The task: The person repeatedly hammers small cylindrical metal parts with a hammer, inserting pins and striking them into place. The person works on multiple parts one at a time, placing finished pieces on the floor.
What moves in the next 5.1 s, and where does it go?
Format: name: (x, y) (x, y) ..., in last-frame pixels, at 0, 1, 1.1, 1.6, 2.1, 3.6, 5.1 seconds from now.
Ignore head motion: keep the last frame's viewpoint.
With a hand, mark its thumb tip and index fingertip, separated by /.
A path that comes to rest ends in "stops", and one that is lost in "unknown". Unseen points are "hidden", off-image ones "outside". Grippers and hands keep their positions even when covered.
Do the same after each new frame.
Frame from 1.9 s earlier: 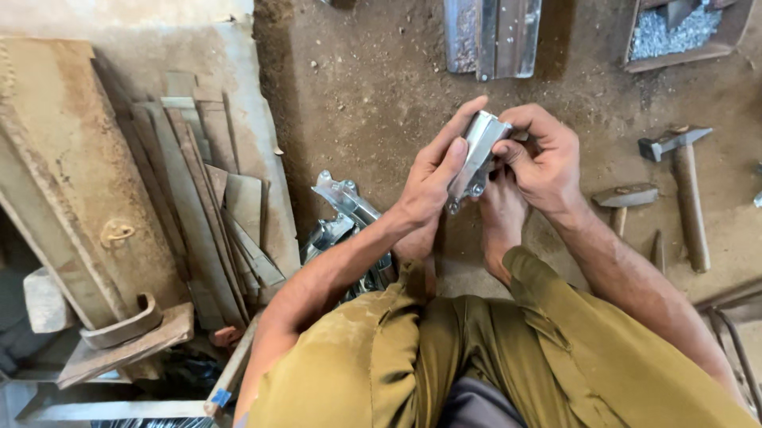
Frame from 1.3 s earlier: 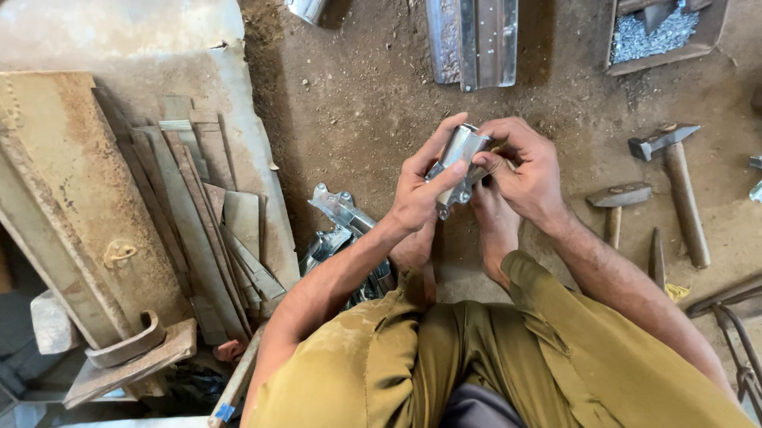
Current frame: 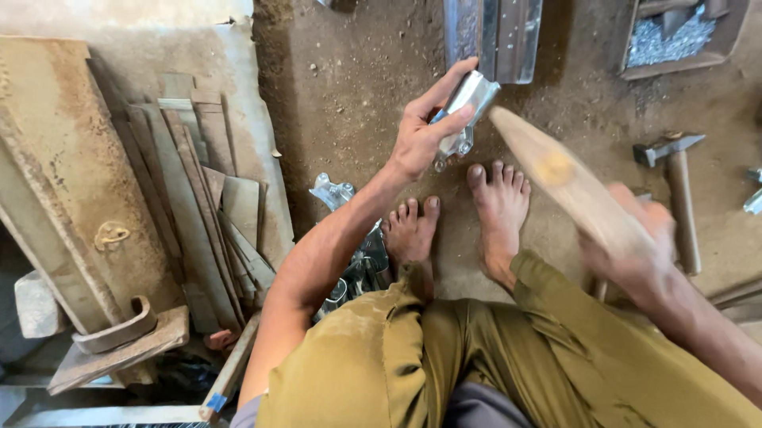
wooden-handled hammer: (577, 196) (549, 129) (573, 173) (639, 199) (545, 146) (537, 195) (537, 195)
shiny cylindrical metal part: (467, 113) (461, 109) (464, 108) (466, 106) (465, 105) (449, 133) (449, 146)
left hand: (471, 113)/(470, 62) (469, 113)/(470, 60) (469, 114)/(470, 62) (470, 110)/(470, 61) (478, 103)/(482, 44) (456, 144)/(453, 111) (457, 156)/(467, 122)
right hand: (575, 208)/(585, 195) (570, 192)/(585, 190) (567, 192)/(584, 197) (578, 195)/(594, 202) (556, 176)/(578, 180) (591, 65)/(590, 55) (488, 143)/(497, 118)

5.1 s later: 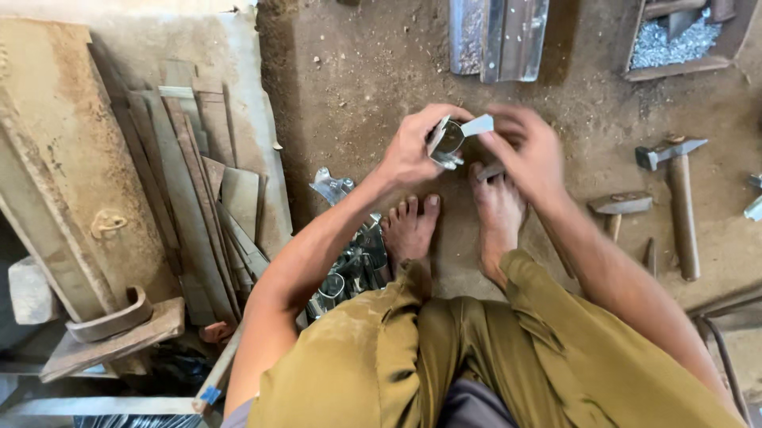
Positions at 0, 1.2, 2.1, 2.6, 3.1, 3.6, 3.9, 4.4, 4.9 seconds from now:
wooden-handled hammer: (550, 235) (554, 119) (553, 116) (600, 172) (566, 164) (601, 117) (608, 94) (592, 79) (579, 94)
shiny cylindrical metal part: (449, 140) (447, 94) (448, 90) (450, 87) (437, 65) (477, 38) stops
left hand: (456, 150)/(466, 117) (454, 96)/(456, 77) (452, 92)/(456, 74) (453, 94)/(455, 74) (453, 107)/(458, 58) (481, 69)/outside (489, 65)/(496, 9) (495, 62)/(500, 4) (483, 62)/outside
right hand: (487, 139)/(496, 114) (572, 183)/(587, 179) (571, 185)/(589, 186) (591, 191)/(624, 183) (561, 190)/(578, 192) (592, 182)/(614, 148) (598, 150)/(632, 88) (597, 159)/(618, 108) (592, 154)/(617, 106)

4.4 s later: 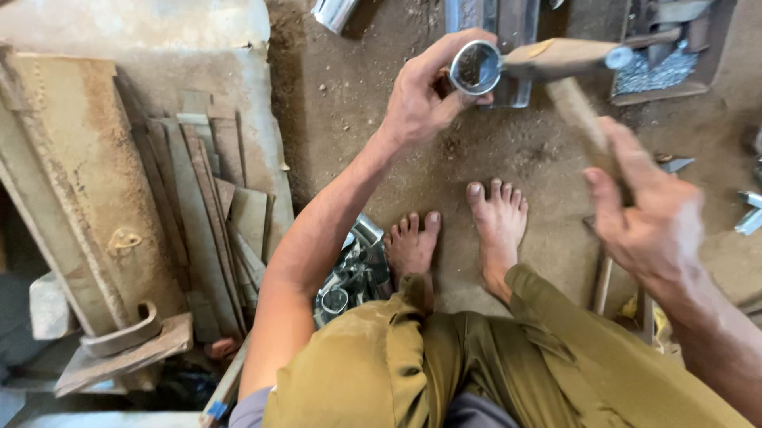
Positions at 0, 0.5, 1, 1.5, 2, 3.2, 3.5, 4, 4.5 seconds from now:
wooden-handled hammer: (575, 107) (547, 137) (567, 149) (548, 154) (524, 222) stops
shiny cylindrical metal part: (475, 68) (474, 68) (465, 141) (460, 143) (484, 73) hidden hidden hidden hidden
shiny cylindrical metal part: (335, 12) (335, 12) (335, 12) (335, 12) (335, 12) (453, 93) (435, 129) (433, 173) (448, 185)
left hand: (488, 90)/(490, 40) (477, 91)/(483, 34) (462, 106)/(487, 114) (453, 103)/(484, 114) (460, 60)/(476, 33) (470, 116)/(432, 61) (431, 127)/(431, 89) (428, 138)/(448, 126) (447, 162)/(448, 120)
right hand: (587, 178)/(603, 131) (582, 173)/(602, 130) (575, 193)/(586, 153) (559, 197)/(572, 162) (551, 218)/(550, 203) (652, 72)/(651, 63) (655, 87)/(639, 82) (479, 116)/(493, 112) (471, 163)/(482, 142)

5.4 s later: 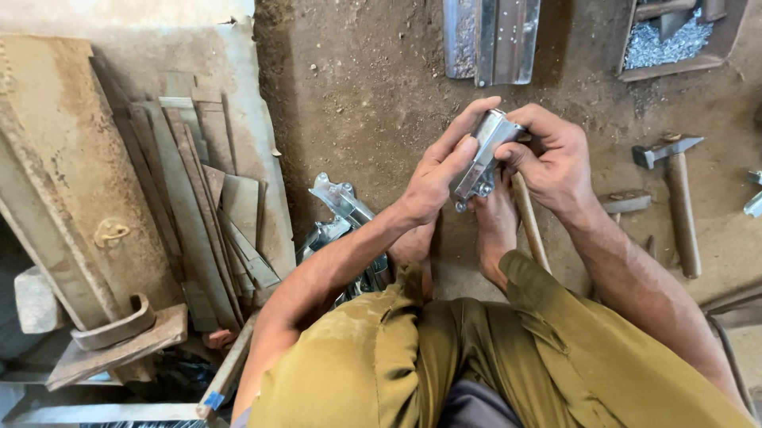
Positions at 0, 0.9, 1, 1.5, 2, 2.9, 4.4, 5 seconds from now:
wooden-handled hammer: (524, 208) (524, 208) (525, 187) (587, 179) (581, 171) (711, 177) (542, 205) (542, 205)
shiny cylindrical metal part: (483, 157) (468, 143) (469, 136) (469, 116) (468, 109) (470, 99) (451, 138) (453, 143)
left hand: (470, 141)/(490, 105) (472, 146)/(471, 97) (473, 138)/(471, 88) (471, 115)/(470, 65) (470, 111)/(471, 61) (473, 103)/(475, 50) (462, 149)/(456, 116) (460, 152)/(460, 118)
right hand: (494, 151)/(499, 132) (516, 196)/(543, 170) (520, 217)/(539, 199) (583, 228)/(601, 208) (581, 199)/(593, 186) (607, 201)/(635, 201) (659, 44)/(658, 47) (477, 78)/(521, 87)

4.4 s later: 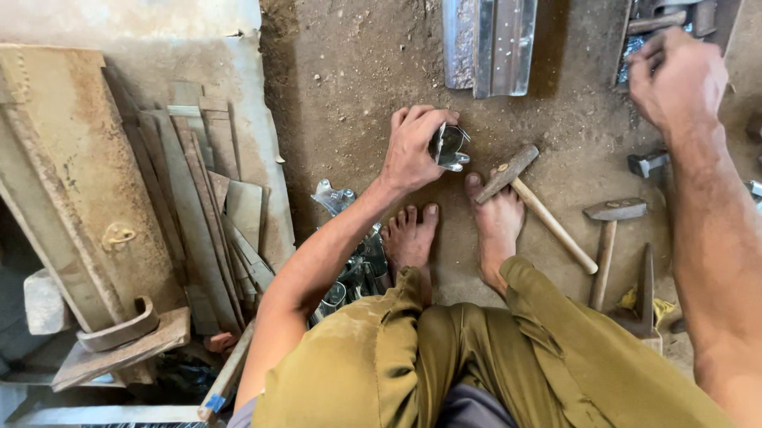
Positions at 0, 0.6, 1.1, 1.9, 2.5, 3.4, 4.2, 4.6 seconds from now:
wooden-handled hammer: (533, 202) (533, 202) (533, 202) (520, 193) (579, 162) (578, 149) (547, 136) (621, 201)
shiny cylindrical metal part: (449, 145) (450, 150) (452, 155) (442, 133) (446, 107) (448, 103) stops
left hand: (460, 156)/(453, 124) (457, 158)/(457, 126) (455, 151)/(460, 126) (451, 151)/(457, 113) (459, 114)/(457, 89) (450, 105)/(453, 86) stops
right hand: (649, 55)/(647, 58) (473, 88)/(515, 96) (460, 162)/(454, 133) (517, 176)/(533, 154) (577, 217)/(590, 214) (570, 174)/(593, 171) (560, 181)/(587, 179) (566, 200)/(585, 196)

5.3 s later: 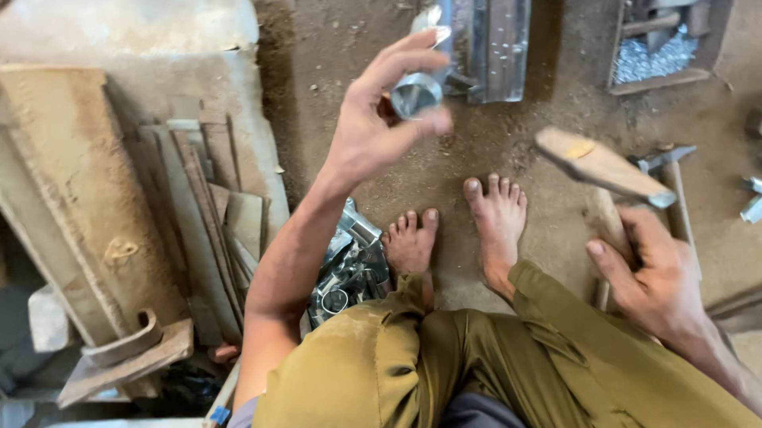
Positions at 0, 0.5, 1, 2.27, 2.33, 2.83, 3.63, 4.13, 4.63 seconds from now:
wooden-handled hammer: (605, 202) (568, 113) (570, 125) (565, 159) (564, 162) (525, 218) stops
shiny cylindrical metal part: (421, 81) (465, 62) (469, 59) (456, 138) (457, 137) (509, 53) hidden hidden hidden
shiny cylindrical metal part: hidden hidden hidden hidden hidden hidden (357, 17) (431, 189) (440, 186)
left hand: (442, 113)/(430, 63) (476, 81)/(479, 32) (484, 85)/(478, 26) (447, 101)/(478, 112) (447, 101)/(479, 112) (462, 43)/(462, 4) (367, 27)/outside (445, 173)/(439, 132) (463, 203)/(439, 130)
right hand: (592, 244)/(604, 218) (579, 161)/(594, 109) (578, 173)/(590, 133) (567, 193)/(577, 162) (566, 195)/(576, 165) (573, 197)/(580, 188) (651, 77)/(644, 69) (471, 108)/(482, 103) (475, 136)/(485, 118)

